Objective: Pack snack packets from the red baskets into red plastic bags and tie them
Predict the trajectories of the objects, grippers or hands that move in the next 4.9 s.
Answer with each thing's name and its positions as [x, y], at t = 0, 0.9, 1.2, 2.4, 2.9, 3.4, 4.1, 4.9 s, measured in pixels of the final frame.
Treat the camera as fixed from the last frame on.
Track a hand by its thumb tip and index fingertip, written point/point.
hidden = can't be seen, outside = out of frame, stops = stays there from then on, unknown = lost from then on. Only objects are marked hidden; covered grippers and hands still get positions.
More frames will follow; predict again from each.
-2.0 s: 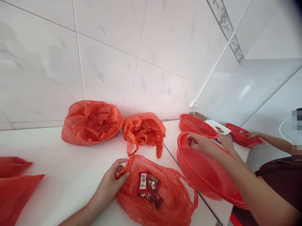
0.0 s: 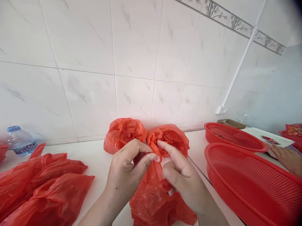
red plastic bag: [158, 198] [171, 202] [170, 201] [111, 182] [58, 193] outside hidden hidden
left hand: [154, 153]/[153, 161] [161, 162]/[162, 167] [160, 165]/[159, 168] [90, 186]/[109, 170] unknown
right hand: [163, 164]/[159, 147] [170, 167]/[164, 159] [172, 161]/[164, 156] unknown

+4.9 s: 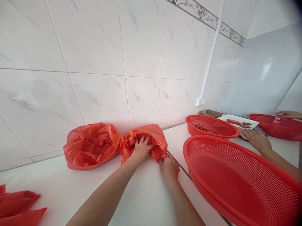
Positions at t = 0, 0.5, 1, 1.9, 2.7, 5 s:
red plastic bag: hidden [166, 153] [154, 158] [133, 154] [136, 159] [141, 185]
red plastic bag: hidden hidden hidden [103, 174] [85, 191] outside
left hand: [149, 152]/[154, 146] [150, 145]/[149, 141] [153, 143]/[152, 138] [100, 167]/[98, 164] [67, 180]/[60, 168] [110, 192]/[105, 173]
right hand: [163, 158]/[162, 155] [167, 155]/[164, 157] [139, 169]/[142, 177] [153, 177]/[149, 179] [161, 162]/[161, 161] unknown

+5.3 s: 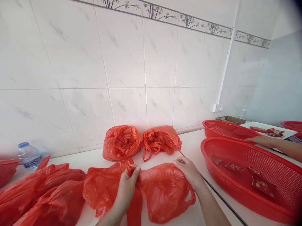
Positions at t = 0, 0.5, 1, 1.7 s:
red plastic bag: [165, 190] [157, 172] [149, 176] [152, 174]
left hand: [141, 168]/[141, 176] [135, 161]/[133, 162] [164, 195]/[172, 202] unknown
right hand: [174, 160]/[176, 163] [169, 182]/[167, 175] [167, 193]/[164, 182] [166, 171]/[166, 173]

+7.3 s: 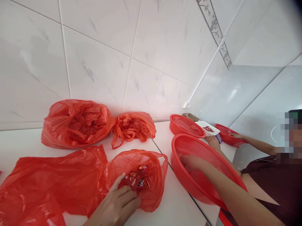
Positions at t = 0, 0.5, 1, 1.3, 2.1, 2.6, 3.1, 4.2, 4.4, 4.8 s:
red plastic bag: [139, 176] [137, 176] [136, 178] [134, 182] [127, 205] [99, 219] [109, 182] [129, 185] [128, 185] [126, 183]
red snack packet with gold print: hidden hidden hidden [162, 155] [122, 168] hidden hidden hidden hidden hidden
left hand: [134, 201]/[140, 207] [134, 200]/[137, 206] [136, 203]/[135, 210] [137, 205]/[135, 212] [110, 172]/[105, 163] [92, 141]/[90, 132] [86, 131]/[89, 120] [120, 150]/[121, 156] [117, 150]/[122, 152] [119, 152]/[120, 155]

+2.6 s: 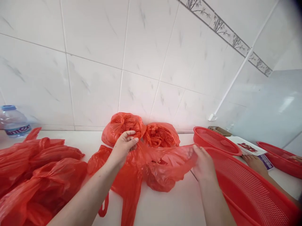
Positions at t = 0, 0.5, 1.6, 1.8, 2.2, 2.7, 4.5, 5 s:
red plastic bag: [164, 166] [166, 152] [167, 170] [166, 170] [163, 170] [173, 169] hidden hidden
left hand: [140, 138]/[136, 133] [140, 130]/[141, 124] [156, 147]/[157, 152] [154, 147]/[158, 149] [155, 150]/[156, 152] [158, 178]/[160, 180] [76, 172]/[99, 155] [112, 164]/[113, 164]
right hand: [193, 146]/[193, 151] [200, 132]/[198, 137] [167, 140]/[159, 146] [170, 141]/[161, 151] [164, 150]/[158, 147] [168, 152]/[168, 148] [167, 155]/[167, 153] [155, 166]/[154, 165]

